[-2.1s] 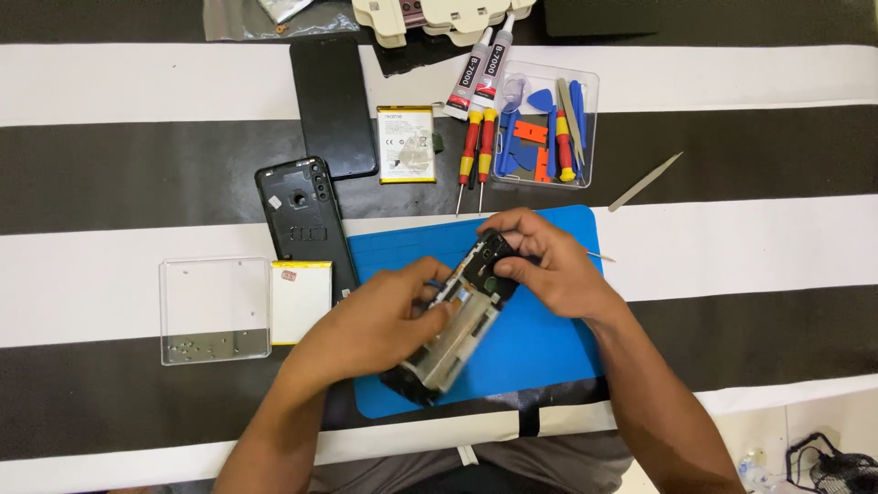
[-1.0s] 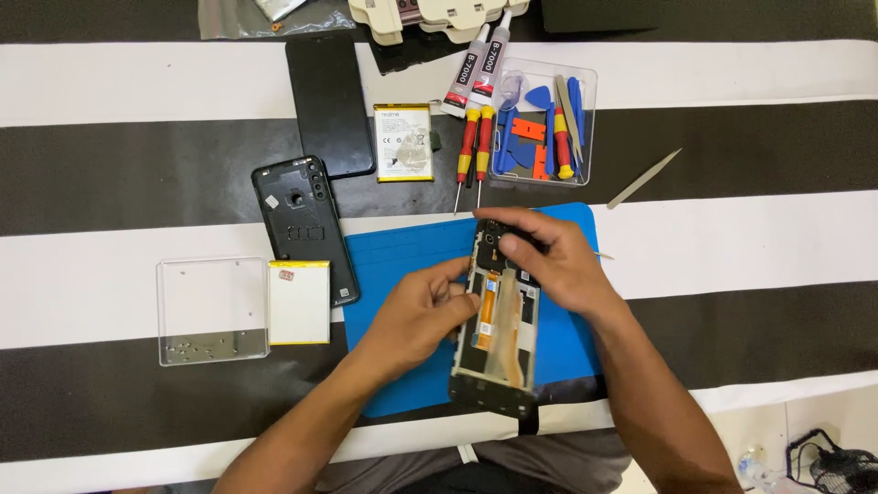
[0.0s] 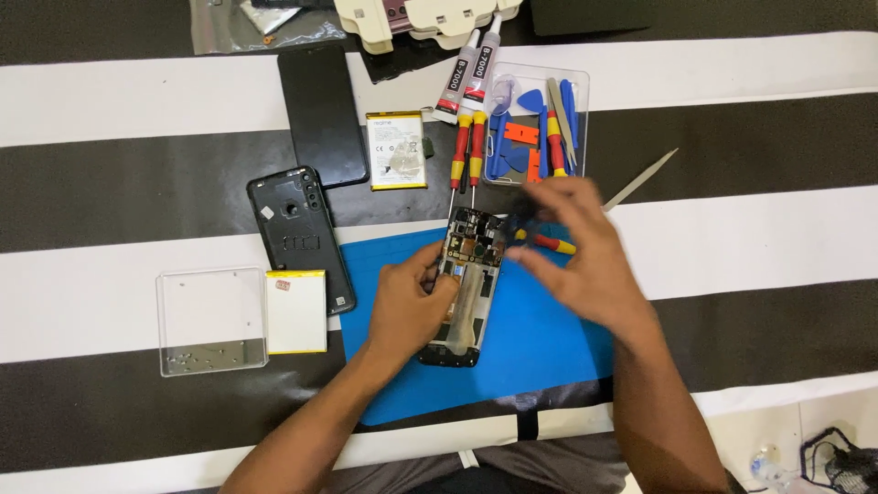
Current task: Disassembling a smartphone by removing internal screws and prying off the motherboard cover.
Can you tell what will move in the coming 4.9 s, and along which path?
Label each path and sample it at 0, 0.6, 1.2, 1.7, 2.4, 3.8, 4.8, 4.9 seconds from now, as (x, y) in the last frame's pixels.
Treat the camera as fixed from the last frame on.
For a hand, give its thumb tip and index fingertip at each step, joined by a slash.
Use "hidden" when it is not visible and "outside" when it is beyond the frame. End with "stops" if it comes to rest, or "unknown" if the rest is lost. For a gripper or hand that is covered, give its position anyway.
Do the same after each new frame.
opened smartphone chassis: (464, 288) (462, 298) (460, 295) (461, 297) (471, 311) (461, 305) stops
black plastic motherboard cover: (520, 220) (492, 207) stops
smartphone motherboard: (476, 240) (473, 243) (471, 248) (475, 253) (492, 273) (483, 257) (489, 265) (489, 264)
left hand: (446, 278)/(452, 239) (440, 289)/(452, 237) (446, 293)/(455, 241) (452, 296)/(463, 246) (459, 281)/(479, 282) (443, 258)/(461, 281) (449, 259)/(470, 249) (449, 262)/(467, 254)
right hand: (514, 256)/(522, 187) (482, 277)/(491, 201) (483, 274)/(481, 208) (479, 276)/(476, 216) (497, 263)/(482, 253) (470, 282)/(475, 221) (508, 251)/(491, 235) (507, 252)/(490, 234)

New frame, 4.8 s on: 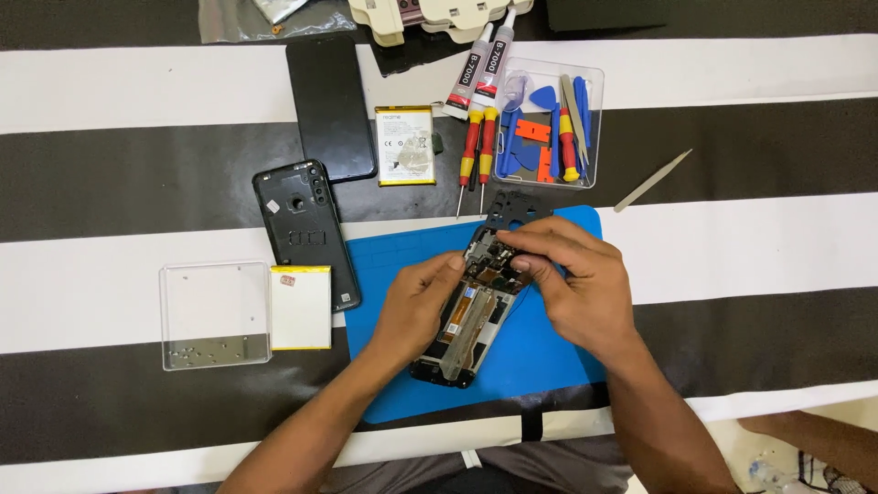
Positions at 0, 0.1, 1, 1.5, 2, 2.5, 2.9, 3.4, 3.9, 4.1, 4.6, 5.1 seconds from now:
opened smartphone chassis: (471, 310) (470, 309) (469, 307) (474, 308) (478, 305) (476, 310) (475, 303) (472, 304) (468, 296) (464, 299) (464, 315) (469, 333)
red and yellow screwdriver: (576, 244) (576, 244) (576, 244) (576, 244) (576, 244) (576, 244) (576, 244) (576, 244) (576, 244) (576, 244) (573, 226) (597, 210)
smartphone motherboard: (499, 265) (499, 264) (494, 270) (496, 269) (495, 264) (490, 264) (489, 258) (487, 258) (482, 247) (477, 249) (488, 268) (500, 287)
left hand: (457, 257)/(478, 248) (457, 261)/(475, 253) (450, 260)/(477, 246) (458, 269)/(484, 256) (459, 270)/(486, 244) (456, 265)/(488, 242) (459, 276)/(484, 250) (453, 276)/(478, 253) (459, 267)/(467, 251) (461, 265)/(469, 253) (470, 281)/(473, 271) (484, 301)/(490, 294)
right hand: (520, 251)/(503, 234) (518, 252)/(502, 233) (513, 266)/(498, 244) (516, 264)/(505, 246) (514, 256)/(494, 229) (507, 264)/(486, 222) (494, 277)/(488, 219) (488, 283)/(482, 228) (577, 227)/(575, 196) (587, 260)/(590, 233) (595, 270)/(582, 233) (577, 261)/(652, 174)

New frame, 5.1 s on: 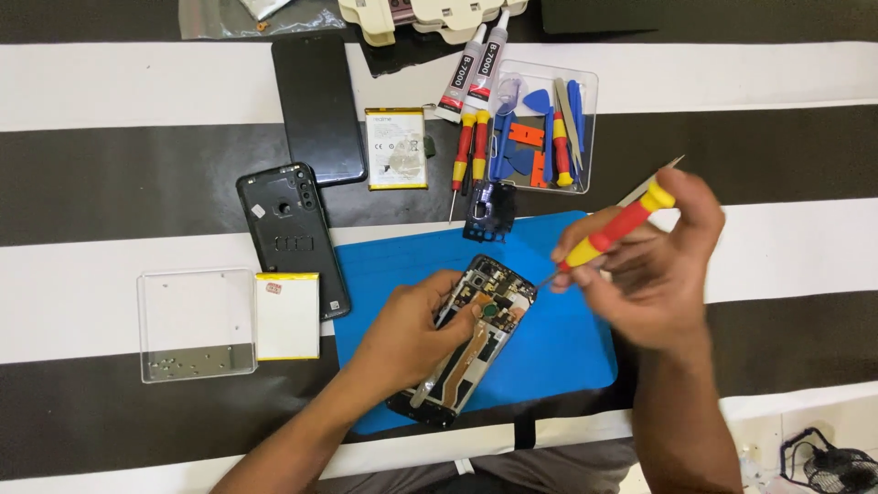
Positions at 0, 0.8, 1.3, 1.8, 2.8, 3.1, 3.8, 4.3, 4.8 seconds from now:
opened smartphone chassis: (462, 342) (460, 352) (459, 353) (457, 352) (455, 336) (458, 334) (454, 328) stops
red and yellow screwdriver: (609, 235) (546, 275) (553, 275) (529, 290) (531, 244) (520, 253) stops
smartphone motherboard: (494, 295) (490, 308) (490, 308) (487, 308) (481, 282) (483, 282) (478, 277) (472, 275) (468, 277)
left hand: (478, 309)/(484, 302) (478, 323)/(487, 313) (480, 321)/(488, 308) (476, 320)/(481, 296) (461, 297)/(468, 283) (461, 299)/(467, 283) (465, 292)/(467, 272) (445, 304)/(467, 263) (459, 296)/(465, 260)
right hand: (575, 272)/(654, 186) (503, 291)/(549, 254) (510, 287)/(553, 255) (493, 308)/(555, 270) (552, 276)/(534, 218) (549, 268)/(532, 244) (514, 278)/(510, 246) (475, 308)/(484, 236) (474, 305)/(476, 239)

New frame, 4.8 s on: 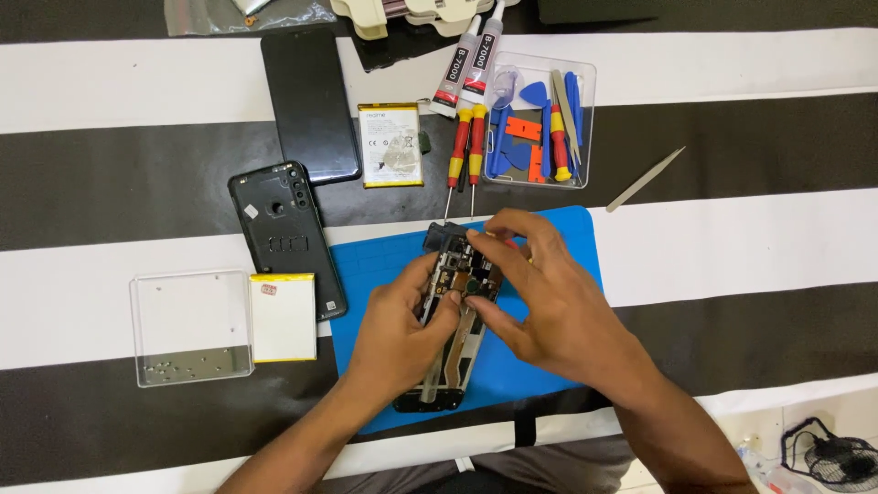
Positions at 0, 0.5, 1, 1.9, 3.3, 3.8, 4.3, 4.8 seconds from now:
opened smartphone chassis: (449, 325) (458, 331) (457, 331) (458, 334) (459, 341) (463, 339) (466, 316) (471, 319)
smartphone motherboard: (465, 274) (477, 286) (478, 289) (481, 292) stops
left hand: (456, 294)/(462, 257) (468, 310)/(477, 267) (470, 311)/(488, 286) (472, 308)/(475, 277) (466, 304)/(473, 294) (467, 309)/(474, 298) (473, 326)/(481, 279) (462, 322)/(477, 284)
right hand: (472, 303)/(472, 236) (487, 273)/(479, 246) (494, 267)/(481, 248) (482, 277)/(474, 262) (492, 272)/(479, 263) (478, 295)/(471, 268) (483, 292)/(471, 275) (479, 289)/(466, 274)

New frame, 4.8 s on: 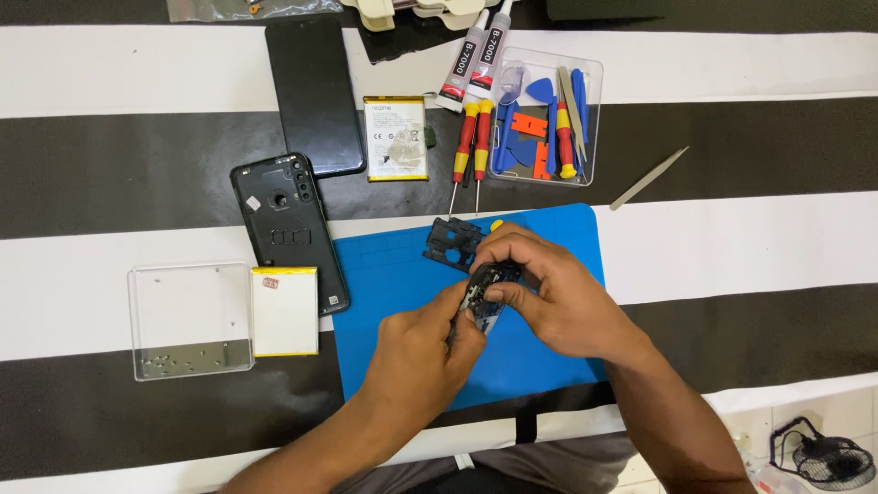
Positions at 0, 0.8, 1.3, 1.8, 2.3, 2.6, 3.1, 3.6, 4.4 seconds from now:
opened smartphone chassis: (476, 316) (475, 338) (471, 325) (467, 307) (462, 309) (459, 310) (457, 310) (465, 304) (472, 303)
smartphone motherboard: (488, 291) (493, 286) (485, 266) (498, 261) (495, 259) (490, 262) (486, 264) (495, 286) (494, 312)
left hand: (466, 318)/(482, 281) (454, 307)/(466, 315) (448, 271)/(472, 274) (451, 262)/(464, 244) (452, 256)/(468, 241) (447, 255)/(463, 242) (446, 259)/(459, 243) (446, 270)/(463, 248) (442, 278)/(469, 257)
right hand: (485, 285)/(472, 271) (504, 284)/(485, 243) (482, 301)/(484, 230) (497, 279)/(492, 237) (496, 277)/(489, 237) (489, 277)/(483, 233) (507, 258)/(490, 240) (522, 285)/(505, 280) (524, 321)/(516, 325)

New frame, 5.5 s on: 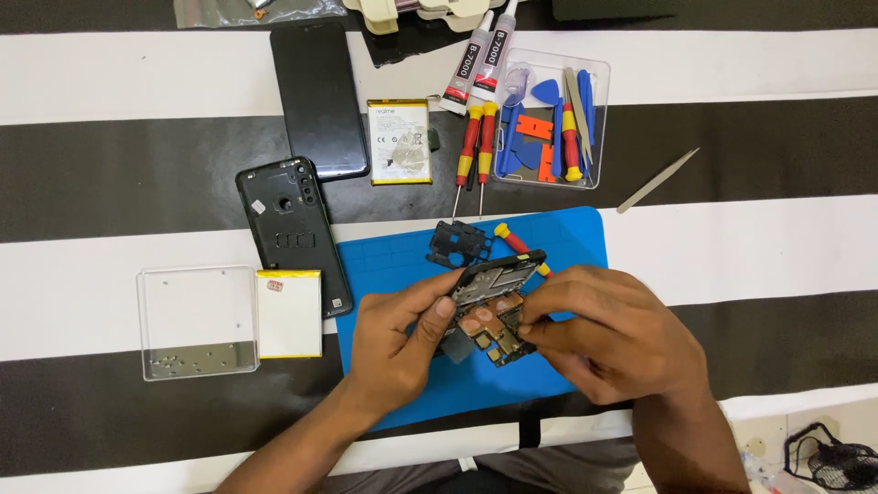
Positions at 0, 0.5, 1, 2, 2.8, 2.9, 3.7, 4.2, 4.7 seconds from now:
opened smartphone chassis: (469, 305) (467, 322) (460, 332) (459, 303) stops
smartphone motherboard: (499, 329) (500, 294) (494, 274) (471, 254) (467, 250) stops
left hand: (447, 307)/(469, 268) (450, 292)/(470, 265) (453, 267)/(468, 253) (446, 257)/(448, 239) (447, 258)/(445, 245) (447, 259)/(446, 245) (431, 259)/(441, 243) (432, 258)/(444, 246) (443, 262)/(448, 236)
right hand: (539, 344)/(530, 338) (514, 315)/(515, 275) (511, 275)/(508, 260) (491, 275)/(490, 268) (478, 280)/(475, 275) (477, 280)/(477, 273) (463, 281)/(455, 271) (462, 278)/(463, 270) (464, 285)/(463, 282)

